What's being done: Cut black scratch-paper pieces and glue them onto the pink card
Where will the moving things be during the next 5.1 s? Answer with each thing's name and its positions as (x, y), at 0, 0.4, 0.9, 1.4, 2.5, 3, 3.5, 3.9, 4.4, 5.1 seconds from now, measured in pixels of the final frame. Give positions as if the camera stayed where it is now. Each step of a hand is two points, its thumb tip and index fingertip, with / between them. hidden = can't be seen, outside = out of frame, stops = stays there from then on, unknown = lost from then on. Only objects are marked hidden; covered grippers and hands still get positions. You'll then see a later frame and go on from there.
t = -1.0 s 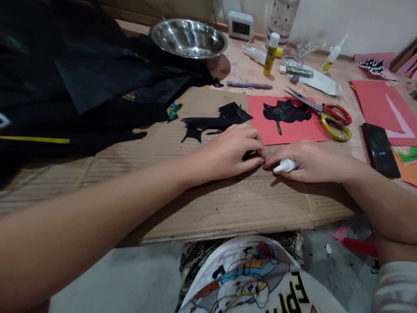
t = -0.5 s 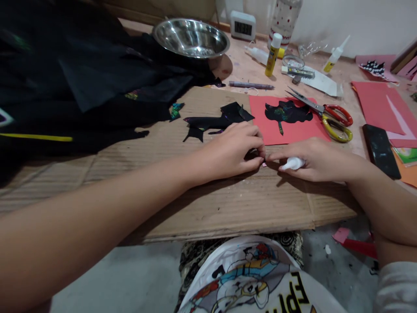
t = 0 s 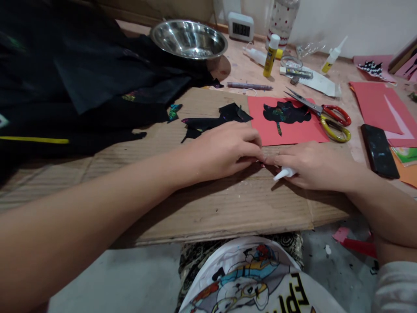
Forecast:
white glue bottle with yellow label: (287, 173) (293, 144) (295, 127) (305, 123) (310, 146) (283, 141) stops
right hand: (281, 171)/(267, 167) (277, 157)/(270, 144) (288, 138)/(284, 119) (299, 123)/(294, 115) (312, 138)/(294, 149) (275, 122)/(273, 147) (273, 122)/(271, 145) (271, 123)/(271, 145) (273, 125)/(271, 147) (273, 128)/(272, 148)

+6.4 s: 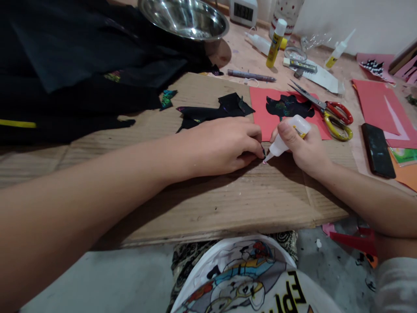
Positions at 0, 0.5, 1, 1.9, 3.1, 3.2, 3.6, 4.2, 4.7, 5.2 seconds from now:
white glue bottle with yellow label: (287, 136) (294, 146) (300, 136) (340, 110) (292, 132) (291, 132) (291, 132) (291, 133) stops
right hand: (277, 123)/(276, 145) (268, 151)/(272, 156) (295, 118)/(283, 137) (335, 100)/(319, 109) (280, 119)/(278, 131) (278, 119)/(278, 132) (275, 124)/(279, 133) (275, 124)/(279, 133) (276, 126)/(279, 133) (270, 133)/(277, 138)

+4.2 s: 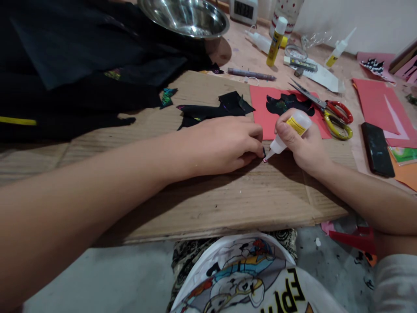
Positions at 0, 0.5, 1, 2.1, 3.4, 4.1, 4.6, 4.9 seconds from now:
white glue bottle with yellow label: (291, 131) (291, 131) (292, 134) (292, 138) (317, 110) (268, 40) (255, 47) (255, 47)
left hand: (251, 153)/(261, 160) (253, 152)/(261, 160) (253, 153)/(262, 159) (254, 153)/(260, 158) (256, 154)/(261, 158) (258, 151)/(252, 151) (256, 142)/(258, 144) (256, 145)/(261, 145)
right hand: (276, 122)/(279, 132) (276, 124)/(279, 132) (270, 131)/(277, 137) (269, 135)/(275, 139) (303, 111)/(291, 100) (256, 48)/(268, 30) (254, 55)/(267, 36) (280, 88)/(278, 81)

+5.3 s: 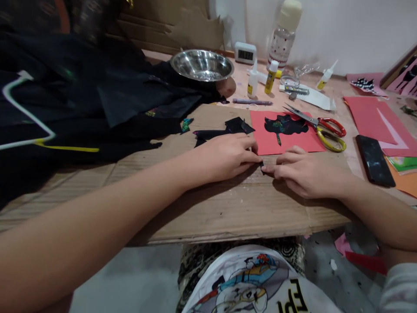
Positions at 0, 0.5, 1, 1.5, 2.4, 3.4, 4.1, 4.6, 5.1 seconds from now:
right hand: (280, 176)/(272, 180) (286, 176)/(279, 184) (281, 166)/(274, 172) (265, 175)/(266, 173) (275, 173)/(270, 174) (274, 196)/(265, 198) (279, 183)/(284, 188) (302, 130)/(295, 131) (288, 113)/(282, 113)

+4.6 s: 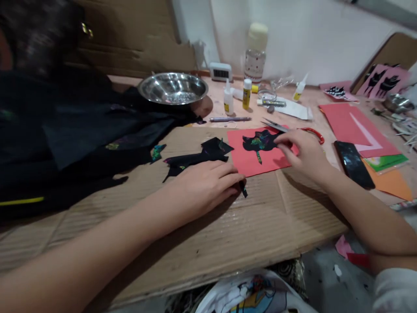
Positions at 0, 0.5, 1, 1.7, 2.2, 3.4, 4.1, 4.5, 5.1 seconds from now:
small black scratch-paper strip: (243, 189) (244, 188) (244, 189) (244, 189) (246, 188) (245, 187) (247, 184) (244, 186) (260, 172)
scissors with red and yellow handles: (296, 134) (296, 134) (296, 130) (304, 131) (304, 133) (308, 133) stops
thin metal tweezers: hidden hidden hidden hidden hidden (249, 177) (249, 176) (249, 178) (237, 132)
left hand: (239, 187)/(242, 181) (238, 189)/(239, 185) (238, 188)/(239, 185) (237, 187)/(239, 185) (237, 187)/(240, 186) (235, 186)/(236, 182) (241, 186)/(241, 179) (243, 178)/(239, 183) (230, 127)/(228, 134)
right hand: (280, 145)/(275, 146) (267, 127)/(261, 127) (286, 126)/(288, 126) (294, 128)/(296, 127) (298, 134)/(299, 134) (255, 172)/(255, 174) (254, 172)/(256, 175) (253, 173)/(252, 177) (248, 162)/(246, 140)

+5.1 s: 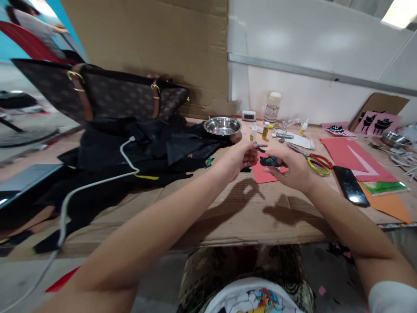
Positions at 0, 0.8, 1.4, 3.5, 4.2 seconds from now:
small black scratch-paper strip: (272, 176) (290, 158) (267, 151) (258, 144) (259, 145)
scissors with red and yellow handles: (309, 158) (309, 158) (309, 158) (289, 143) (269, 163)
thin metal tweezers: (262, 150) (276, 156) (253, 174) (232, 191) (232, 191)
left hand: (256, 148)/(255, 152) (271, 155)/(271, 149) (269, 154)/(270, 152) (259, 144)/(255, 148) (259, 144)/(254, 147)
right hand: (266, 167)/(265, 155) (271, 155)/(272, 157) (258, 167)/(251, 159) (292, 145)/(286, 145) (264, 176)/(263, 166)

